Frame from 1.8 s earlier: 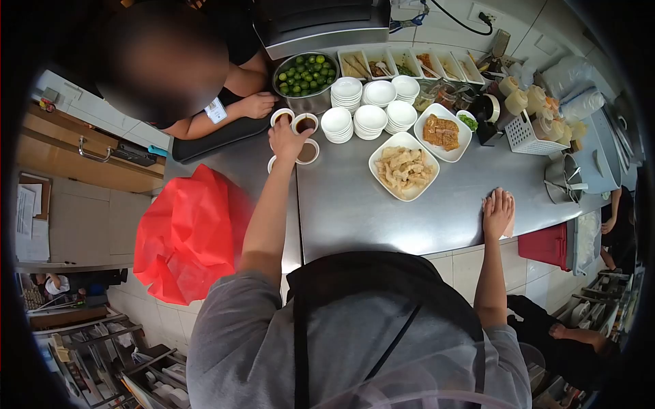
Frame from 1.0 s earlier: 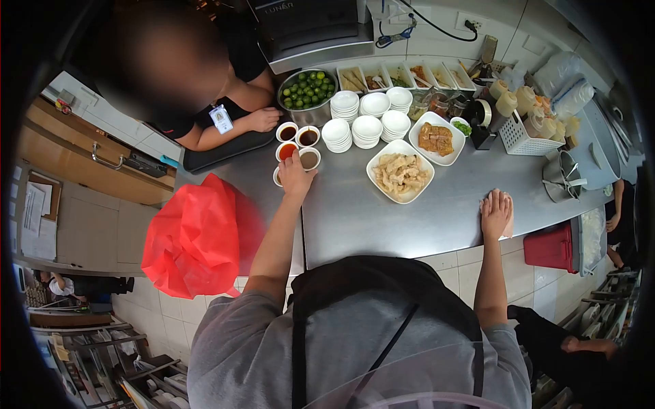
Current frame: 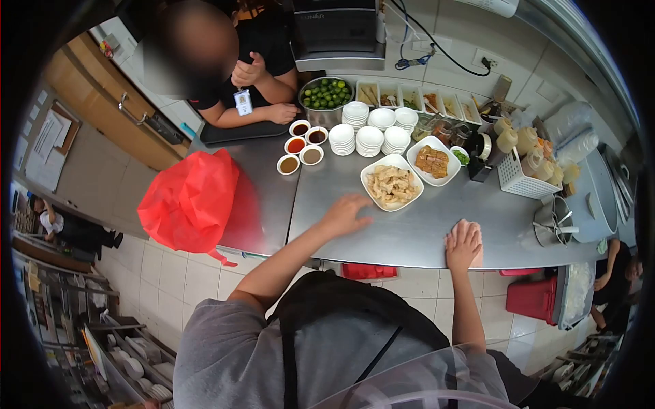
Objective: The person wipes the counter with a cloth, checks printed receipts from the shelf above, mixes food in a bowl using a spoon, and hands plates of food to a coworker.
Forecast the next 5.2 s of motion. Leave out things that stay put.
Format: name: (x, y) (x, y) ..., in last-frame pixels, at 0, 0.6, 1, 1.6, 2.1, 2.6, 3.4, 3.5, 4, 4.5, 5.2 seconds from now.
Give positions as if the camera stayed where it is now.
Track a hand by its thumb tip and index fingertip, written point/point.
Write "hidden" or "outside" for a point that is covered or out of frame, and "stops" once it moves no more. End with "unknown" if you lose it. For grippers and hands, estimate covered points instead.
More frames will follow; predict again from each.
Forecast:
pink cleaning cloth: (468, 241) (364, 216) (315, 233) (500, 258) (412, 244) (523, 227) (398, 175) (379, 171) (393, 210) (505, 234) (408, 223)
white square bowl of pale fried pieces: (392, 183) (392, 183) (392, 183) (392, 183) (392, 183) (392, 184) (333, 238) (322, 239) (346, 211) (385, 180) (385, 180)
left hand: (370, 222)/(369, 203) (338, 294)/(334, 280) (298, 324)/(291, 320) (294, 325)/(286, 320) (341, 296)/(339, 294) (386, 207)/(383, 201) (318, 261)/(316, 246) (306, 265)/(304, 249) (331, 232)/(332, 219) (363, 206)/(365, 201) (320, 213)/(324, 210)
right hand: (450, 237)/(464, 223) (339, 236)/(340, 213) (294, 254)/(290, 233) (489, 250)/(507, 247) (391, 251)/(393, 242) (517, 225)/(523, 215) (377, 193)/(382, 174) (354, 191)/(358, 172) (382, 240)/(372, 226) (492, 236)/(499, 224) (408, 246)/(402, 236)

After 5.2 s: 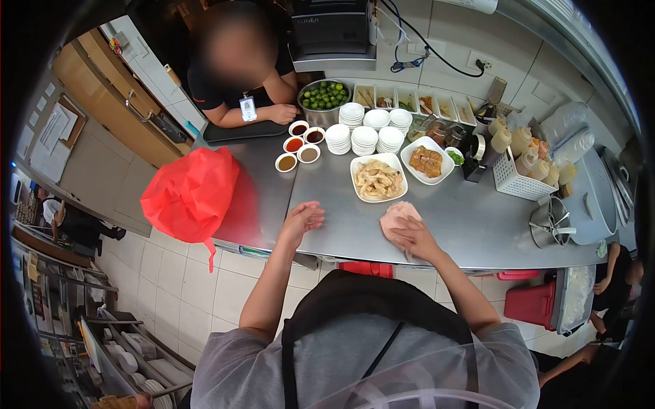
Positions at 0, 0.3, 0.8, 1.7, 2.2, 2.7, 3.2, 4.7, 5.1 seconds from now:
pink cleaning cloth: (400, 220) (342, 233) (483, 233) (490, 236) (510, 217) (495, 229) (491, 250) (323, 183) (333, 207)
left hand: (313, 206)/(317, 204) (326, 206)/(329, 204) (320, 206)/(321, 205) (323, 209)/(324, 208) (320, 204)/(319, 205) (353, 226)/(353, 222) (327, 246)/(316, 226) (349, 193)/(346, 173) (358, 222)/(358, 202)
right hand: (400, 242)/(393, 232) (344, 260)/(332, 252) (480, 234)/(481, 223) (483, 233)/(493, 224) (504, 213)/(514, 206) (484, 239)/(490, 222) (476, 265)/(485, 249) (309, 202)/(304, 184) (327, 227)/(323, 208)

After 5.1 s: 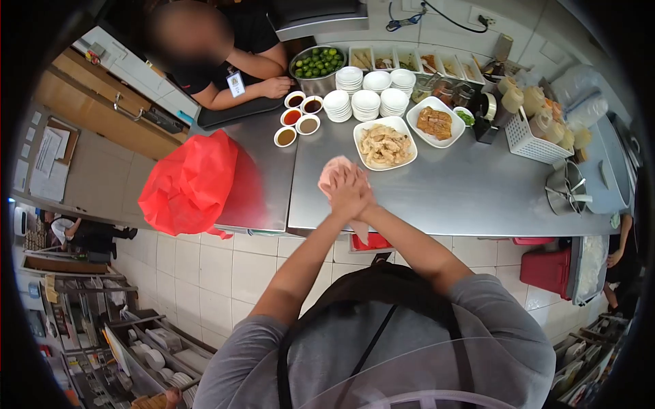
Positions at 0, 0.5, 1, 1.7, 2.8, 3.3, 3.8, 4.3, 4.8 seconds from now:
pink cleaning cloth: (339, 179) (501, 211) (413, 203) (518, 200) (445, 171) (469, 153) (494, 166) (477, 154) (488, 164)
left hand: (367, 193)/(365, 171) (355, 211)/(347, 191) (352, 213)/(343, 191) (353, 208)/(339, 187) (349, 204)/(337, 189) (349, 205)/(337, 190) unknown
right hand: (334, 201)/(329, 181) (489, 214)/(495, 199) (396, 217)/(399, 199) (510, 197)/(517, 184) (437, 184)/(430, 170) (457, 153)/(458, 138) (482, 171)/(486, 155) (464, 158)/(466, 142) (477, 172)/(479, 155)

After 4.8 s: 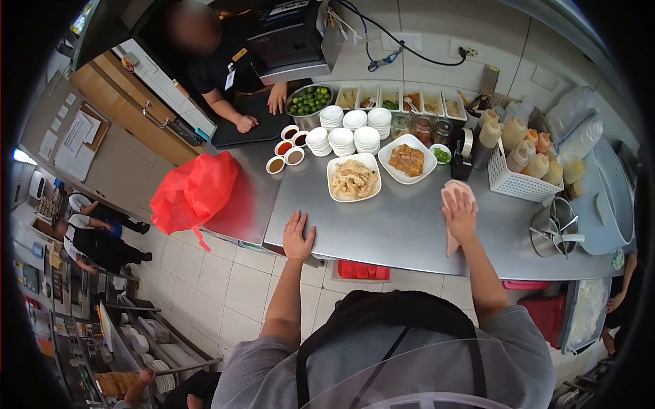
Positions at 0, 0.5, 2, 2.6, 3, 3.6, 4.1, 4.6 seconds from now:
pink cleaning cloth: (457, 200) (501, 219) (392, 214) (301, 214) (456, 235) (493, 220) (393, 222) (361, 254)
white square bowl of pale fried pieces: (354, 178) (354, 178) (354, 178) (354, 178) (354, 178) (354, 178) (352, 213) (347, 218)
left hand: (312, 229)/(304, 214) (315, 227)/(308, 213) (308, 230)/(300, 214) (304, 222)/(306, 212) (336, 204)/(330, 195) (338, 197)/(340, 188) (329, 228)/(337, 216) (322, 237)/(330, 225)
right hand: (445, 208)/(448, 191) (481, 214)/(496, 204) (380, 228)/(381, 210) (300, 240)/(298, 221) (440, 241)/(448, 224) (481, 216)/(492, 205) (403, 210)/(397, 202) (363, 225)/(346, 225)

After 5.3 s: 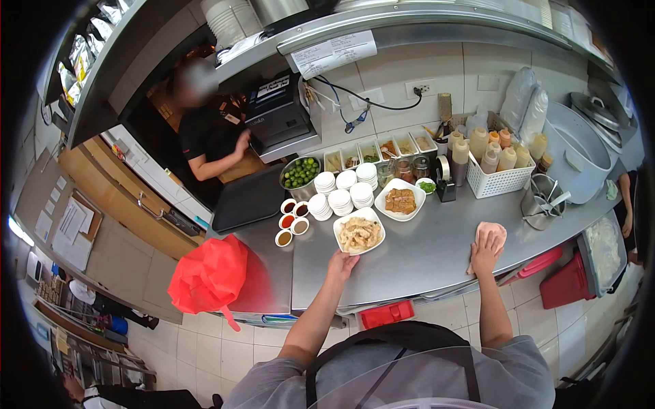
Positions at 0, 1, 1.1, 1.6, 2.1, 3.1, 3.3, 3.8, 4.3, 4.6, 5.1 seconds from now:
pink cleaning cloth: (490, 239) (436, 227) stops
left hand: (350, 254)/(347, 245) (318, 148)/(319, 138) (314, 118)/(309, 102) (316, 90)/(311, 85) (314, 93)/(304, 95) (354, 88)/(333, 59) (352, 86)/(324, 57) (360, 82)/(338, 50) (393, 79)/(371, 44) (388, 80)/(369, 47) (382, 80)/(369, 45)
right hand: (474, 247)/(484, 231) (418, 241)/(425, 226) (419, 241)/(426, 226) unknown

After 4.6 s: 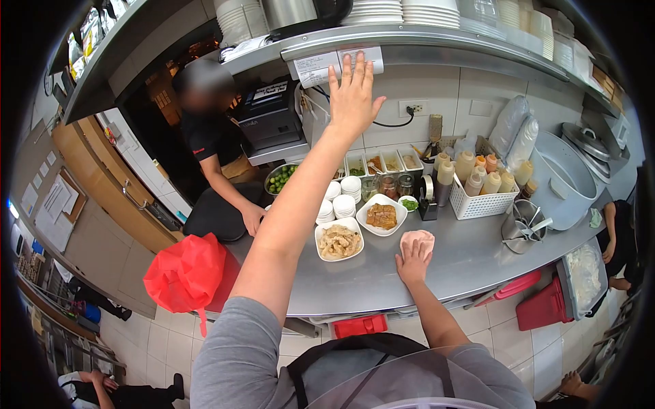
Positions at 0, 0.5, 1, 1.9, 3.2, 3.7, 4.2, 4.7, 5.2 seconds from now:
pink cleaning cloth: (417, 244) (416, 244) (437, 246) (322, 280) (399, 249) (388, 248) stops
left hand: (383, 98)/(370, 63) (378, 96)/(369, 62) (361, 178)/(357, 149) (319, 309)/(312, 295) (262, 281)/(257, 277) (245, 275)/(246, 274) (236, 256)/(238, 259) (241, 244)/(247, 253) (269, 258)/(254, 232)
right hand: (398, 257)/(406, 243) (397, 257)/(406, 244) (426, 259)/(431, 243) (324, 308)/(316, 290) (383, 269)/(389, 250) (375, 267)/(380, 250) stops

